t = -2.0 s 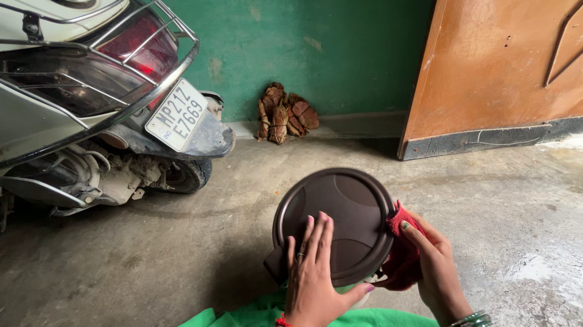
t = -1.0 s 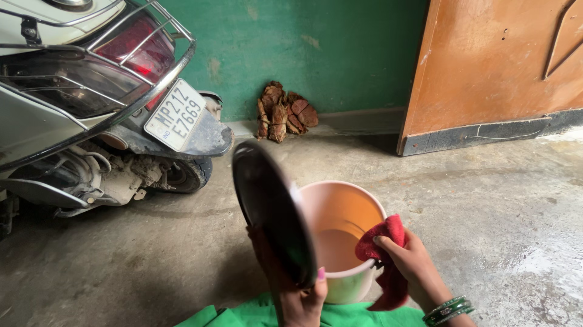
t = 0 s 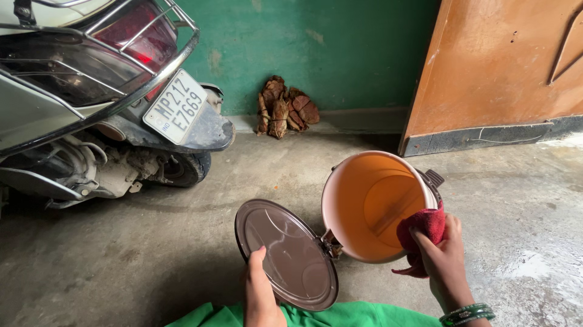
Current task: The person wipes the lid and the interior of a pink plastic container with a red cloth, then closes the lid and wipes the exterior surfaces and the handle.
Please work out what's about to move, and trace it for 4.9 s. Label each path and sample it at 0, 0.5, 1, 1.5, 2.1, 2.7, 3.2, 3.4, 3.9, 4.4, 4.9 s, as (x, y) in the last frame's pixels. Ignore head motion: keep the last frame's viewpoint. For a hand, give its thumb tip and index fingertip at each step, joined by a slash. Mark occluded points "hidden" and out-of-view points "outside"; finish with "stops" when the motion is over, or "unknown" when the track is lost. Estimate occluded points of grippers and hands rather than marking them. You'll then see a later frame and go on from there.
pink plastic bin with hinged brown lid: (379, 207) (385, 178) (404, 146) (437, 124) (434, 129) (386, 189) (378, 211) (377, 216) (418, 220) (469, 232) (493, 249)
red cloth: (420, 234) (409, 229) (397, 229) (412, 227) (411, 228) (430, 235) (429, 249) (453, 231) (390, 235) (352, 242) (361, 219)
left hand: (260, 249)/(273, 244) (285, 247)/(290, 241) (322, 241)/(319, 226) (310, 233)/(305, 219) (312, 237)/(305, 225) (236, 227)/(254, 213) (232, 179)/(252, 181) (243, 180)/(255, 184) (300, 174)/(304, 177) (322, 203)/(344, 203) (329, 243)/(340, 231)
right hand: (414, 229)/(426, 224) (403, 228)/(414, 209) (399, 231)/(406, 222) (411, 222)/(424, 219) (407, 228)/(422, 221) (432, 222)/(432, 217) (429, 225)/(423, 234) (463, 212)/(481, 213) (400, 218)/(399, 201) (364, 281)/(338, 229) (357, 257)/(354, 206)

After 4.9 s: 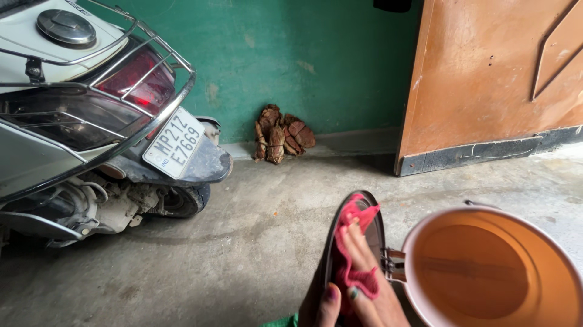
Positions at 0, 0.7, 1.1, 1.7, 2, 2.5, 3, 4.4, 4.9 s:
pink plastic bin with hinged brown lid: (490, 271) (484, 272) (470, 267) (490, 272) (498, 279) (491, 280) (490, 281) (474, 279) (466, 284)
red cloth: (355, 247) (338, 268) (353, 255) (351, 246) (382, 231) (360, 239) (382, 237) (351, 262) (346, 250)
left hand: (328, 272)/(338, 258) (298, 276)/(306, 267) (306, 275)/(308, 269) (324, 278)/(331, 251) (343, 294)/(350, 250) (340, 286)/(341, 250) (348, 293)/(347, 254) (314, 264)/(325, 251) (325, 265)/(340, 251)
right hand: (353, 287)/(348, 233) (336, 295)/(321, 254) (347, 259)/(345, 242) (348, 286)/(340, 246) (380, 259)/(378, 214) (363, 289)/(345, 249) (373, 254)/(382, 223) (358, 297)/(344, 260) (350, 300)/(339, 262)

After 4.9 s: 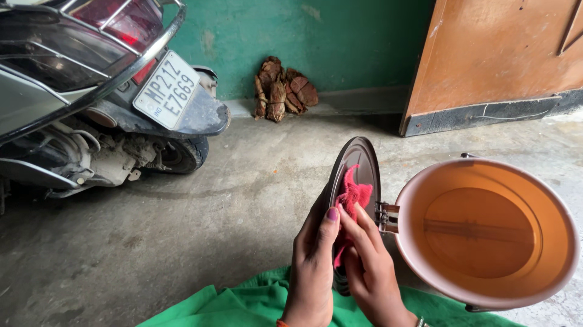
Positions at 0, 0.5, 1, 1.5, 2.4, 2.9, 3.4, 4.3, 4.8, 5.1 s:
pink plastic bin with hinged brown lid: (486, 233) (467, 246) (444, 245) (477, 248) (491, 262) (492, 263) (484, 252) (483, 264) (466, 235) (453, 214)
red cloth: (351, 202) (375, 196) (364, 227) (337, 226) (355, 204) (388, 205) (337, 232) (390, 200) (352, 226) (314, 268)
left hand: (330, 213)/(345, 201) (361, 242)/(357, 202) (366, 252)/(356, 212) (319, 236)/(333, 213) (323, 242)/(341, 220) (332, 247)/(347, 224) (310, 232)/(333, 221) (352, 256)/(361, 222) (314, 235)/(332, 224) (270, 225)/(290, 219)
right hand: (352, 251)/(343, 213) (355, 241)/(367, 203) (350, 239)/(357, 206) (346, 270)/(329, 232) (340, 251)/(335, 232) (388, 229)/(390, 187) (341, 269)/(327, 244) (373, 238)/(380, 210) (349, 247)/(350, 213) (323, 304)/(305, 268)

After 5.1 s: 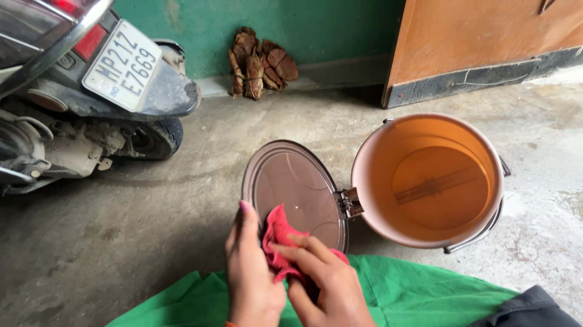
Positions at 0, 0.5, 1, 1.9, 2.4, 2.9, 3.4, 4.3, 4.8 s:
pink plastic bin with hinged brown lid: (428, 182) (398, 187) (395, 182) (356, 210) (356, 208) (355, 208) (351, 207) (361, 202) (363, 204)
red cloth: (287, 247) (339, 225) (335, 215) (386, 246) (410, 203) (391, 230) (406, 186) (357, 164) (355, 144)
left hand: (240, 206)/(263, 199) (221, 159)/(231, 143) (298, 227)/(280, 215) (253, 156)/(268, 171) (258, 161)/(271, 168) (257, 160)/(274, 170) (258, 164)/(277, 175) (267, 162)/(281, 173) (274, 161)/(293, 175)
right hand: (297, 282)/(277, 248) (340, 251)/(332, 219) (341, 235)/(328, 210) (396, 258)/(382, 251) (415, 211)/(404, 202) (384, 230)/(369, 223) (408, 202)/(412, 174) (317, 169)/(299, 146) (368, 153)/(367, 140)

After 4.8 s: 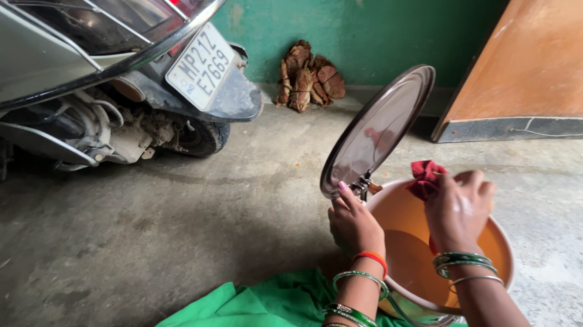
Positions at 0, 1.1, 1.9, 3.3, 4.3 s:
red cloth: (425, 182) (395, 205) (386, 215) (376, 218) (400, 215)
right hand: (439, 194)/(439, 181) (399, 214)/(395, 197) (385, 240)/(375, 226) (380, 254)/(364, 242) (386, 240)/(392, 212)

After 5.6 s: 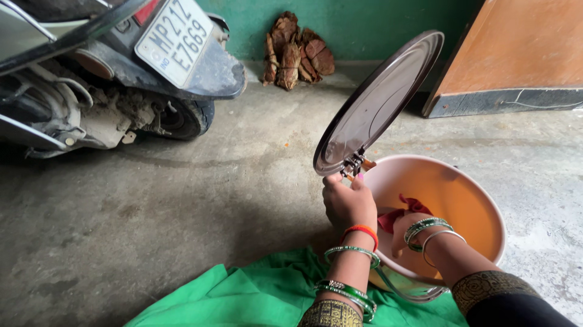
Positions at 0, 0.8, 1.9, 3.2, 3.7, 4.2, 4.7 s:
pink plastic bin with hinged brown lid: (430, 225) (433, 227) (437, 232) (434, 238) stops
red cloth: (401, 214) (402, 214) (401, 215) (417, 269) (391, 243) (424, 276) (418, 222)
right hand: (399, 255)/(404, 229) (384, 250)/(383, 224) (388, 255)/(385, 242) (376, 266)/(382, 258) (363, 251)/(373, 256) (387, 269)/(396, 263) (403, 253)/(403, 244)

